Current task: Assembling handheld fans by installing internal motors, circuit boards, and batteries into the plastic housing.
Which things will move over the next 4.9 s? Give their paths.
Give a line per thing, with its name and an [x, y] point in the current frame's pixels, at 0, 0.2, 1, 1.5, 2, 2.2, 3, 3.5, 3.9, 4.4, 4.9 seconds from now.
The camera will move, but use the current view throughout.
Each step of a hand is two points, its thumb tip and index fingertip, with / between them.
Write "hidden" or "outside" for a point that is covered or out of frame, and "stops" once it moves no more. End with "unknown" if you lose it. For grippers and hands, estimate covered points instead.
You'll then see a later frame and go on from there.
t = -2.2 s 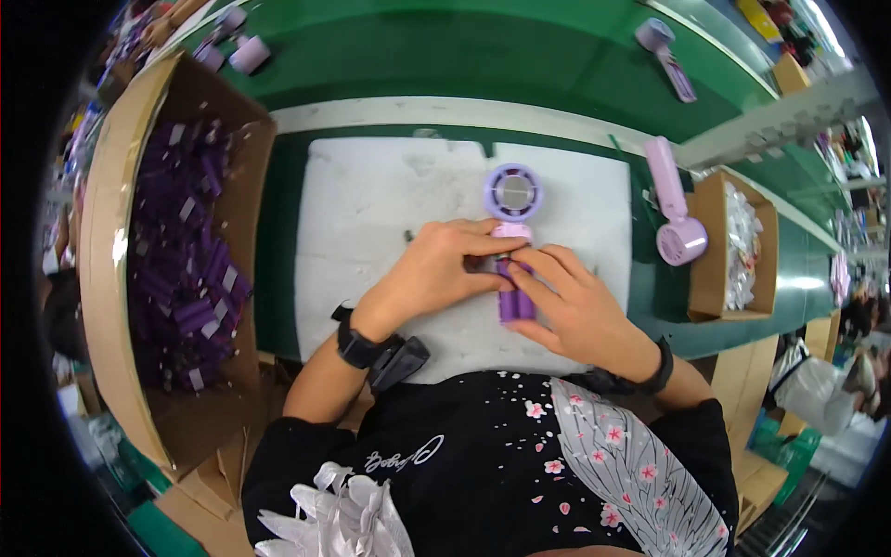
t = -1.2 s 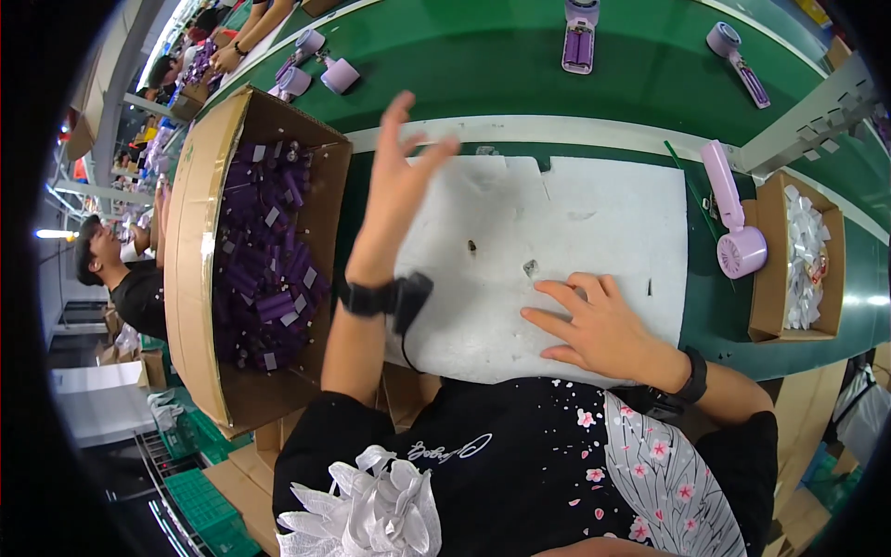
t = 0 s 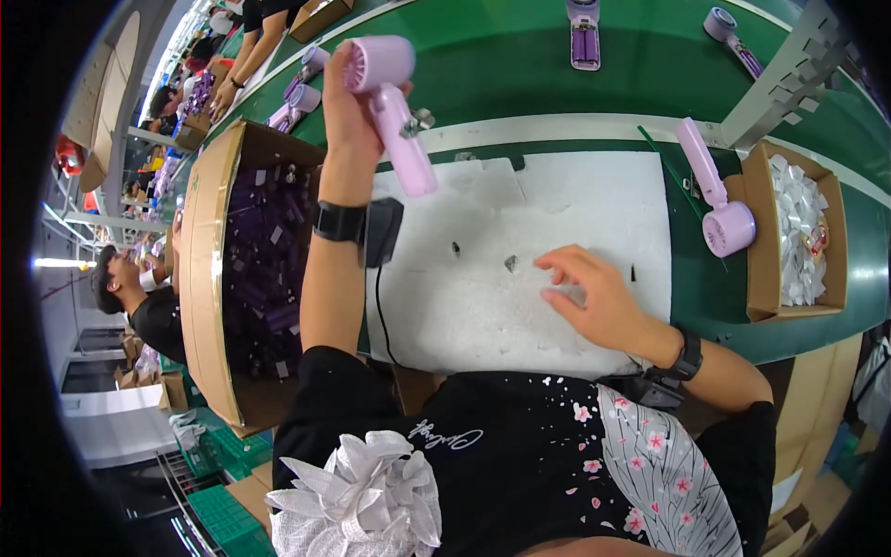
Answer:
lilac handheld fan: [391, 109] [497, 175] [602, 226] [575, 238] [568, 240] [568, 240] [568, 240] [567, 223] [568, 229] [575, 236] [576, 236]
purple battery pack: hidden hidden hidden hidden [349, 181] [581, 301] [591, 277] [625, 240] [613, 251] [622, 249] [607, 270]
small green circuit board: [418, 124] [540, 205] [644, 234] [604, 262] [583, 271] [583, 271] [577, 265] [574, 261] [537, 231] [543, 252] [542, 249]
white adhesive backing paper: hidden hidden hidden hidden hidden [591, 296] [607, 279] hidden hidden hidden hidden
left hand: [338, 46]/[364, 39] [431, 79]/[478, 68] [318, 170]/[309, 159] [278, 154]/[271, 154] [311, 194]/[313, 184] [486, 278]/[494, 267] [559, 239]/[564, 202] [552, 264]/[566, 212] [554, 257]/[552, 220] [550, 269]/[553, 233] [534, 270]/[550, 255]
right hand: [542, 308]/[535, 278] [573, 259]/[551, 252] [600, 280]/[595, 269] [573, 286]/[575, 282] [563, 311]/[573, 300] [586, 302]/[610, 246] [598, 316]/[560, 242] [594, 240]/[606, 225] [582, 247]/[599, 234] [597, 245]/[604, 229] [586, 265]/[590, 254]

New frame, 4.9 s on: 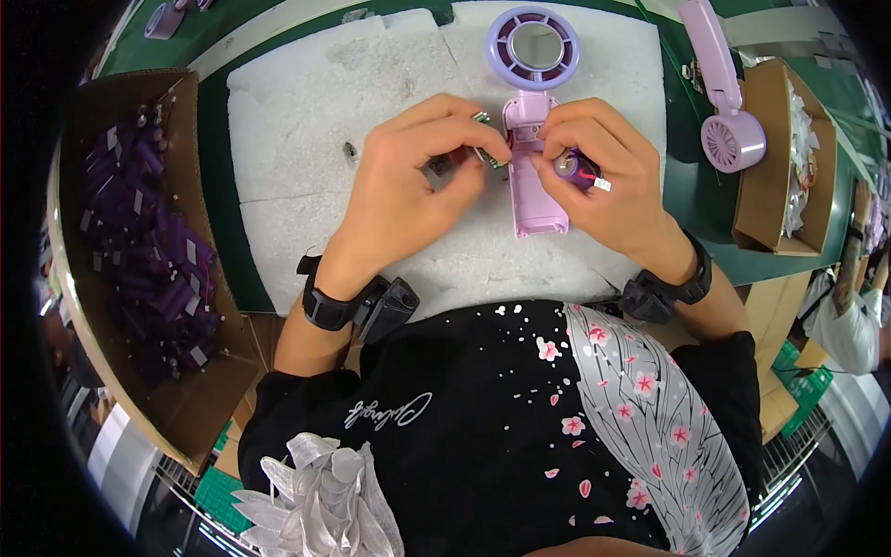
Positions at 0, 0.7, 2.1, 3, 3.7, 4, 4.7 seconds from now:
lilac handheld fan: [533, 123] [535, 138] stops
purple battery pack: [576, 168] [595, 158] [586, 179] stops
small green circuit board: [487, 145] [492, 140] [490, 138] [499, 136] [530, 149] [531, 150] [533, 155]
left hand: [472, 170]/[496, 149] [498, 174]/[505, 149] [491, 170]/[505, 129] [495, 169]/[499, 122] [492, 172]/[519, 125] [493, 173]/[511, 136] [491, 179]/[512, 147]
right hand: [545, 160]/[555, 148] [546, 164]/[565, 163] [536, 169]/[534, 154] [538, 168]/[536, 151] [533, 164]/[544, 129] stops

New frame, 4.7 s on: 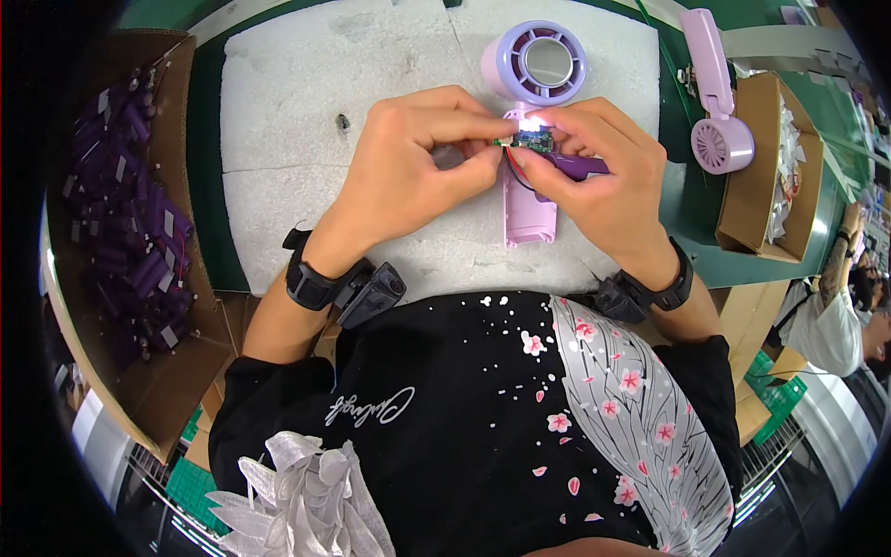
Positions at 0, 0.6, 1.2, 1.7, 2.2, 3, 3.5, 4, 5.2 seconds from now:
lilac handheld fan: [530, 125] [526, 129] [524, 131] [525, 131] [524, 132] [527, 133] [511, 114] [497, 118] [483, 113]
purple battery pack: [575, 167] [588, 165] [589, 163] [586, 169] [582, 171] [584, 167] [570, 154] [553, 150] [555, 148]
small green circuit board: [526, 138] [530, 128] [529, 130] [525, 145] [526, 141] [534, 151] [511, 127] [499, 127] [486, 123]
white adhesive backing paper: hidden hidden hidden hidden hidden [604, 178] [589, 158] [562, 151] hidden
left hand: [480, 161]/[503, 131] [504, 153]/[521, 110] [496, 151]/[519, 109] [495, 160]/[524, 113] [498, 156]/[525, 117] [495, 154]/[542, 136] [473, 141]/[518, 110] [470, 146]/[506, 112] [460, 139]/[494, 103]
right hand: [523, 156]/[535, 114] [542, 137]/[552, 117] [541, 142]/[553, 120] [541, 156]/[544, 133] [541, 156]/[544, 129] [542, 182]/[554, 134] [584, 189]/[595, 175] [566, 171]/[569, 156] [718, 153]/[725, 139]

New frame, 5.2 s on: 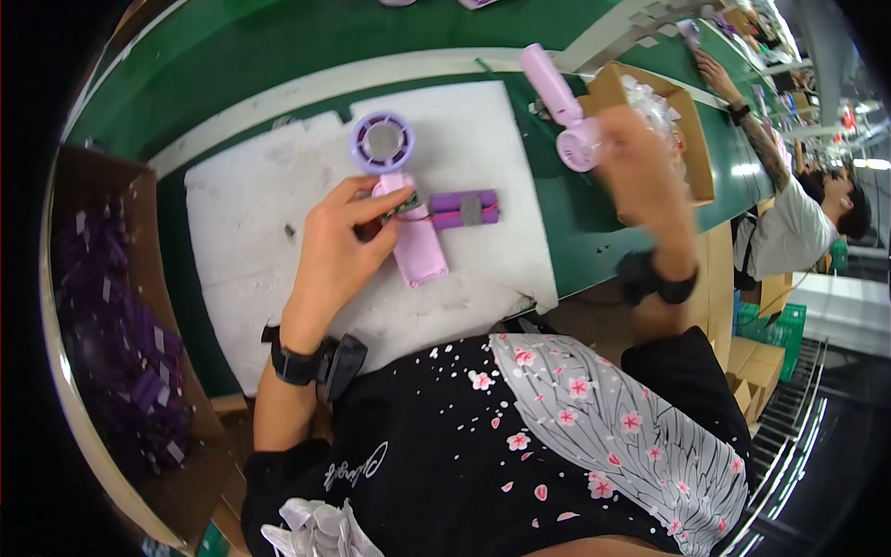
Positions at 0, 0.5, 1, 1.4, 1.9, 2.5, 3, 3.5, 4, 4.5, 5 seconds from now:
lilac handheld fan: [400, 199] [395, 197] [388, 196] [387, 199] [388, 196] [391, 197] [393, 200] [387, 190] [393, 197] outside outside
lilac handheld fan: [565, 110] [565, 110] [565, 110] [565, 110] [565, 110] [565, 110] [565, 110] [565, 110] [565, 110] [565, 110] [540, 111]
purple battery pack: [464, 209] [479, 209] [475, 237] [474, 232] [439, 245] [430, 243] [427, 240] [413, 234] [412, 248] outside outside
small green circuit board: [404, 206] [417, 195] [422, 195] [427, 194] [429, 195] [431, 195] hidden hidden hidden hidden hidden
left hand: [388, 225]/[405, 188] [403, 214]/[422, 176] [414, 215]/[426, 177] [418, 213]/[430, 178] [413, 209]/[430, 176] [410, 210]/[433, 174] [428, 214]/[438, 175] [431, 240]/[434, 177] [433, 254]/[438, 193] [359, 198]/[353, 167] [378, 184]/[376, 159]
right hand: [604, 156]/[604, 141] [469, 231]/[449, 179] [520, 290]/[446, 197] [513, 282]/[456, 193] [474, 278]/[434, 209] [470, 274]/[441, 231] [473, 267]/[455, 231] [454, 270]/[431, 201] [466, 284]/[436, 226] [475, 80]/[481, 33] [556, 132]/[544, 119]

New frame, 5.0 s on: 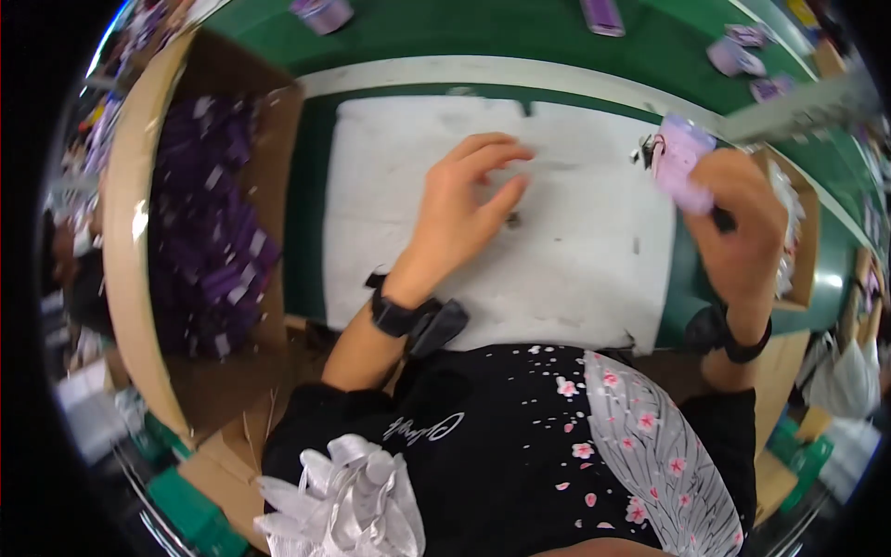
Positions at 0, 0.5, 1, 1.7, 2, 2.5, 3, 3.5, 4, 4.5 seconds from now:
lilac handheld fan: [684, 164] [587, 186] [548, 186] [552, 186] [556, 191] [566, 198] stops
purple battery pack: hidden hidden hidden [622, 195] [604, 224] [594, 244] [582, 251] [585, 246] [582, 248] [617, 232]
small green circuit board: hidden [524, 196] [524, 196] [524, 196] [521, 206] [532, 216] [539, 215] [539, 212] [553, 217] [534, 210]
left hand: [518, 178]/[523, 154] [390, 123]/[382, 97] [216, 90]/[213, 93] [542, 212]/[539, 170] [529, 226]/[524, 196] [531, 245]/[533, 219] [529, 243]/[545, 219] [542, 233]/[550, 218] [545, 237]/[558, 212] [536, 227]/[547, 216]
right hand: [690, 189]/[685, 173] [612, 236]/[608, 241] [574, 229]/[568, 233] [584, 210]/[595, 186] [579, 211]/[591, 198] [578, 228]/[586, 217] [566, 238]/[567, 222] [569, 234]/[569, 221] [572, 236]/[570, 216] [576, 246]/[598, 210]

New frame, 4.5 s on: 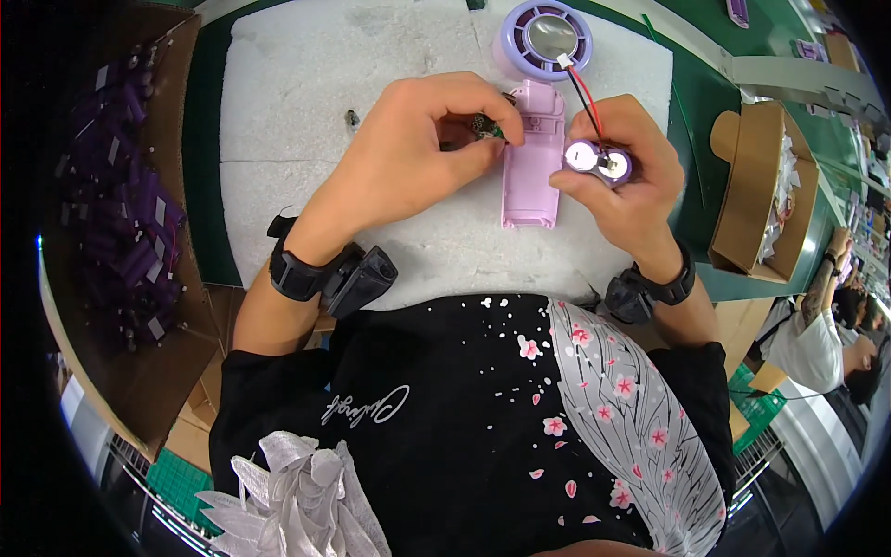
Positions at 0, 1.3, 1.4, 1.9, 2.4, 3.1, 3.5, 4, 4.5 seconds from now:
purple battery pack: [599, 163] [594, 160] [597, 157] [591, 166] [588, 151] [592, 152] [591, 157] [574, 169] [595, 153]
small green circuit board: [489, 128] [491, 113] [492, 113] [506, 104] [533, 113] [537, 117] [541, 128] [536, 108] [539, 121]
left hand: [491, 150]/[506, 136] [487, 149]/[509, 104] [488, 149]/[507, 105] [493, 140]/[510, 97] [493, 135]/[522, 91] [487, 132]/[514, 107] [490, 140]/[520, 117] [505, 139]/[526, 90] [501, 141]/[530, 100]
right hand: [544, 175]/[576, 133] [545, 156]/[543, 144] [547, 153]/[544, 142] [546, 148]/[546, 140] [537, 134]/[545, 89] [538, 136]/[542, 92] [535, 143]/[541, 102] [539, 125]/[546, 101] [552, 127]/[553, 106]

